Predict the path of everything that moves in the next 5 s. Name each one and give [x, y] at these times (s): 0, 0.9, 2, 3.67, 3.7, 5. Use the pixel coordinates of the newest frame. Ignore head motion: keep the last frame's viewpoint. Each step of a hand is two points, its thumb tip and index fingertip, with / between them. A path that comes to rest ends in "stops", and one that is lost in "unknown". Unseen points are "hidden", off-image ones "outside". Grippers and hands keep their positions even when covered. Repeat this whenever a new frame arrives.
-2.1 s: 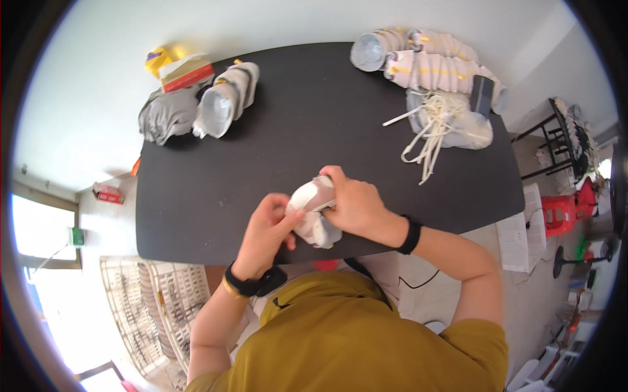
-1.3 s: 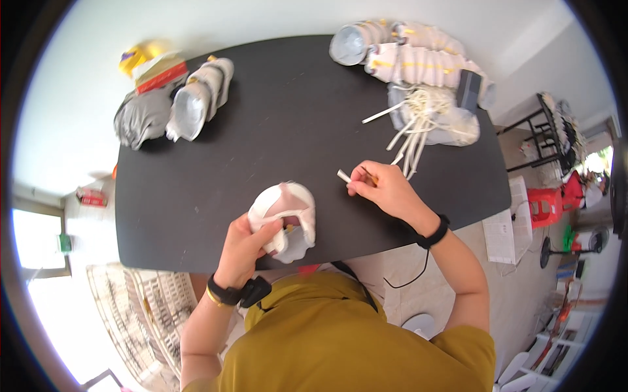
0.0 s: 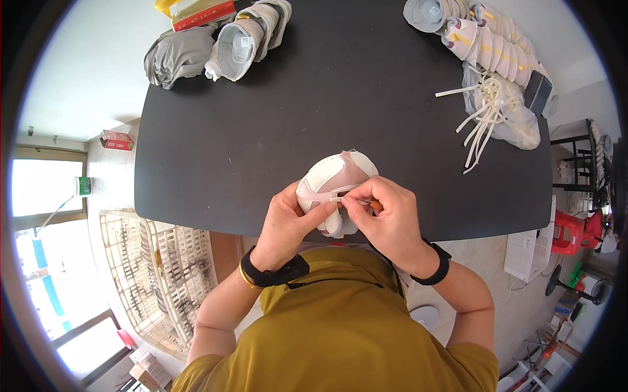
white and pink shoe upper: [336, 184] [332, 188] [341, 177] [315, 171] [317, 170] [307, 165]
flat white shoelace: [337, 199] [368, 182] [363, 161] [349, 148] [350, 146] [349, 142]
awl with orange wooden handle: [371, 204] [346, 205] hidden hidden hidden hidden
left hand: [331, 204]/[332, 187] [329, 205]/[328, 189] [325, 192]/[322, 196] [301, 192]/[300, 196] [301, 191]/[300, 196] [291, 173]/[288, 175]
right hand: [349, 203]/[355, 197] [356, 213]/[359, 210] [345, 210]/[354, 209] [314, 203]/[319, 200] [313, 199]/[318, 199] [308, 188]/[314, 183]

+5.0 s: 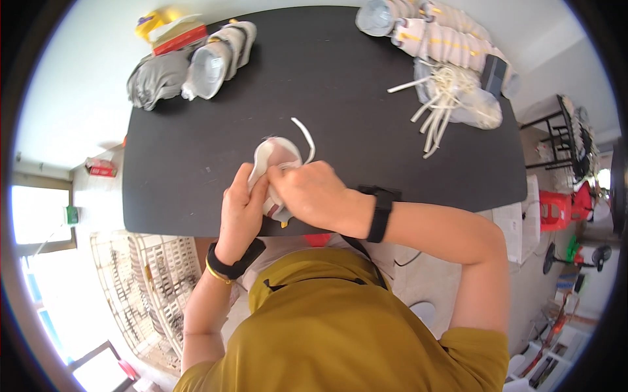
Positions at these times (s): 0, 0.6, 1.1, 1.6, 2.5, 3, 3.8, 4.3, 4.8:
white and pink shoe upper: [275, 167] [313, 211] [292, 181] [296, 176] [303, 191] [301, 178] [305, 187] [297, 199] [277, 172]
flat white shoelace: [309, 142] [321, 141] [333, 140] [340, 159] [309, 192] [308, 189] [305, 198] [298, 201] [303, 221]
awl with orange wooden handle: hidden [314, 178] [320, 198] [326, 216] [350, 190] [329, 198] [317, 200] [323, 194] [340, 219]
left hand: [261, 174]/[259, 177] [284, 219]/[301, 214] [266, 208]/[280, 190] [270, 200]/[270, 177] [288, 201]/[277, 176] [285, 199]/[284, 192] [281, 221]/[291, 213] [279, 225]/[284, 222] [266, 188]/[265, 181]
right hand: [277, 186]/[282, 181] [309, 187]/[289, 179] [315, 179]/[313, 174] [298, 229]/[301, 205] [320, 187]/[323, 187] [310, 201]/[315, 175] [305, 204]/[311, 193] [306, 191]/[312, 185] [332, 208]/[322, 198]

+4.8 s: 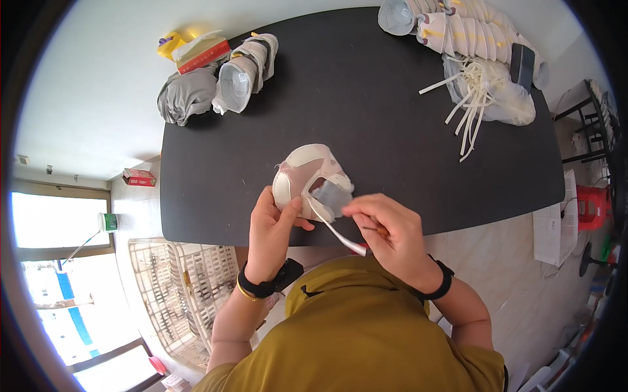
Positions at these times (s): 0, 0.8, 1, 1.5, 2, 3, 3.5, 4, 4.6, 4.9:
white and pink shoe upper: [310, 182] [315, 205] [318, 200] [322, 195] [324, 196] [321, 206] [321, 209] [310, 210] [307, 210] [309, 215]
flat white shoelace: [336, 231] [334, 199] [337, 195] [332, 189] [334, 198] [339, 207] [342, 212] [335, 209] [326, 204] [329, 217]
awl with orange wooden handle: [373, 229] [346, 232] [338, 232] [355, 237] [363, 219] [349, 220] [354, 223] [347, 221] [387, 212] [366, 229]
left hand: [299, 199]/[299, 192] [311, 219]/[319, 210] [309, 215]/[321, 208] [310, 211]/[324, 203] [317, 220]/[329, 210] [314, 230]/[320, 219] [313, 233]/[318, 224] [310, 234]/[312, 225] [297, 228]/[299, 219] [306, 238]/[304, 227]
right hand: [365, 218]/[354, 209] [341, 221]/[340, 204] [339, 216]/[342, 210] [344, 229]/[342, 218] [346, 215]/[339, 205] [329, 227]/[330, 233] [336, 219]/[334, 217] [329, 219]/[326, 222] [363, 208]/[359, 207] [345, 223]/[347, 229]

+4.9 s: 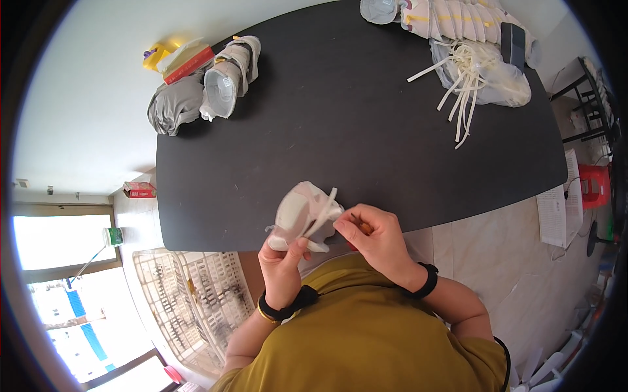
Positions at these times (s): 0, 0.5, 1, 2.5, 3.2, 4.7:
white and pink shoe upper: [302, 216] [300, 232] [300, 217] [276, 222] [282, 215] [293, 206]
flat white shoelace: [322, 216] [323, 229] [324, 218] [303, 233] stops
awl with orange wooden handle: [361, 225] [360, 214] [365, 206] [315, 247] [325, 247] [337, 245]
left hand: [300, 239]/[298, 228] [297, 258]/[293, 237] [296, 245]/[299, 230] [281, 238]/[274, 215] [275, 229]/[272, 218] [278, 221]/[286, 207]
right hand: [338, 221]/[341, 227] [334, 216]/[333, 222] [331, 211]/[332, 201] [306, 243]/[296, 231] [316, 243]/[308, 226] [327, 245]/[318, 236]

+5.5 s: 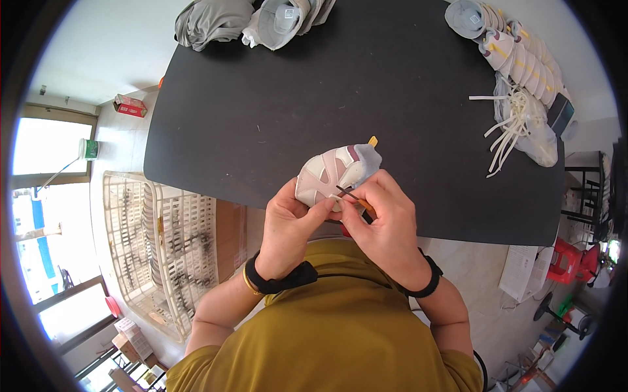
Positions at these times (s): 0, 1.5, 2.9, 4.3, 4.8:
white and pink shoe upper: [334, 174] [338, 174] [344, 163] [331, 188] [351, 199]
flat white shoelace: [336, 199] [346, 208] [371, 170] [330, 201] [345, 164]
awl with orange wooden handle: [362, 203] [346, 200] hidden [363, 185] [383, 142]
left hand: [329, 199]/[329, 177] [327, 200]/[326, 187] [334, 185]/[328, 186] [323, 221]/[340, 215] [314, 211]/[326, 206]
right hand: [344, 203]/[351, 199] [352, 209]/[357, 209] [342, 185]/[349, 187] [352, 202]/[350, 192] [360, 148]/[362, 145]

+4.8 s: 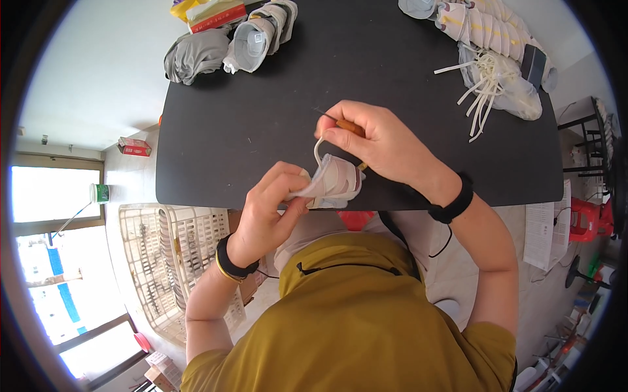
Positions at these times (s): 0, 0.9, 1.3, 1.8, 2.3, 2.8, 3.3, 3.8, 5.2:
white and pink shoe upper: [332, 182] [322, 167] [312, 166] [307, 167] [310, 168] [312, 169] [317, 172] [321, 177] [322, 180]
flat white shoelace: [318, 151] hidden hidden [325, 168] [330, 174] [322, 186] [316, 188] [331, 191] [334, 203]
awl with orange wooden handle: [346, 125] [343, 195] [340, 188] [365, 168] [354, 173] [366, 181] [350, 187] [355, 190] [338, 196]
left hand: [302, 199]/[310, 191] [314, 189]/[312, 181] [304, 181]/[305, 169] [280, 165]/[294, 157] [297, 175]/[303, 163] [303, 177]/[308, 164] [312, 186]/[317, 171] [319, 196]/[321, 181] [324, 195]/[322, 180]
right hand: [326, 135]/[330, 134] [323, 193]/[333, 185] [312, 195]/[328, 197] [344, 173]/[347, 161] [338, 178]/[342, 165] [340, 180]/[345, 169] [330, 193]/[322, 178] [340, 197]/[349, 191] [346, 201]/[349, 198]

